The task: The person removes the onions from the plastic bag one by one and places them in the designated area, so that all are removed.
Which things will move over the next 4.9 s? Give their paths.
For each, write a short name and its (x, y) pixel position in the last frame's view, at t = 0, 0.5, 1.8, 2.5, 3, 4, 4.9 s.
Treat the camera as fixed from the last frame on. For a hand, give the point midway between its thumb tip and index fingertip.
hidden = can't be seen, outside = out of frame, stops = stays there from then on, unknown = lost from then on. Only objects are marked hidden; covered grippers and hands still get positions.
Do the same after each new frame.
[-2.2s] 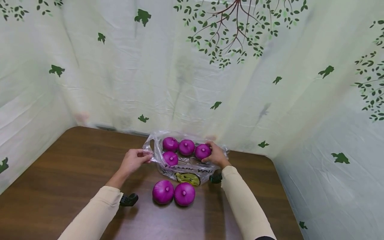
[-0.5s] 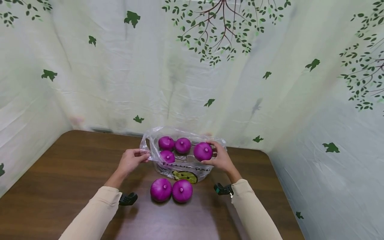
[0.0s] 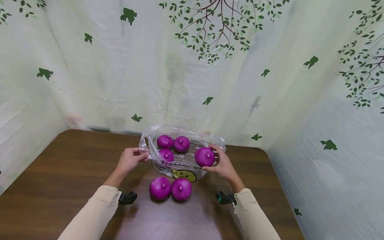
purple onion: (205, 157) (206, 166) (205, 180) (204, 186) (203, 187) stops
right hand: (200, 157) (200, 166) (199, 180) (197, 185) stops

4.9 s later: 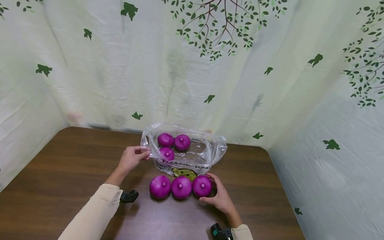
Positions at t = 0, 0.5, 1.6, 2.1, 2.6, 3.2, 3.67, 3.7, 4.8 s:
right hand: (197, 186) (205, 176) (196, 152) (188, 147) (184, 143) (179, 141) (176, 142) (176, 142) (175, 146)

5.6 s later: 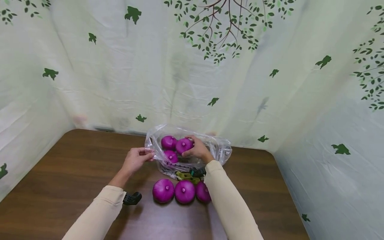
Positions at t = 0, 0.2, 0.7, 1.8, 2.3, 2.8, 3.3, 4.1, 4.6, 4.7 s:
purple onion: (184, 147) (185, 147) (184, 148) (185, 155) (184, 165) (182, 175) (180, 185) (173, 198) (168, 206) (167, 208)
right hand: (178, 146) (178, 146) (178, 147) (179, 153) (178, 164) (177, 173) (174, 184) (168, 196) (163, 204) (162, 206)

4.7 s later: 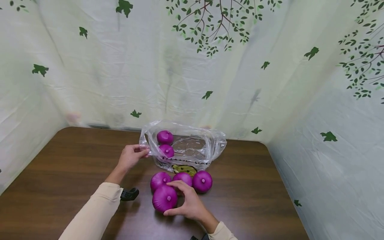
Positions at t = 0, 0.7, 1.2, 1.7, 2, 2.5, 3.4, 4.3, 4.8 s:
purple onion: (164, 199) (162, 206) (161, 206) (161, 206) (160, 205) (159, 203) stops
right hand: (160, 198) (157, 204) (156, 205) (156, 204) (155, 203) (156, 202) (163, 195) (176, 157) (173, 147)

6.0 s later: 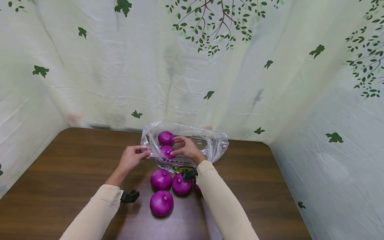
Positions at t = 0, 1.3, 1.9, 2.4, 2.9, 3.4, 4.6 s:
purple onion: (167, 153) (167, 152) (169, 153) (168, 153) (170, 152) (174, 150) (181, 153)
right hand: (166, 147) (161, 152) (163, 153) (163, 153) (165, 152) (168, 149) (174, 152)

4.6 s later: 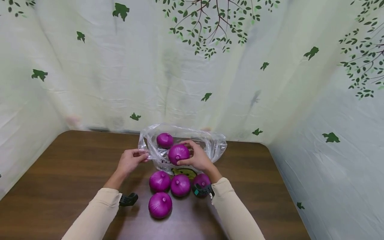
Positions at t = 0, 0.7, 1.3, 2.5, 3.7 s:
purple onion: (179, 155) (180, 165) (179, 176) (181, 198) (183, 207)
right hand: (173, 154) (175, 164) (173, 175) (178, 196) (180, 204)

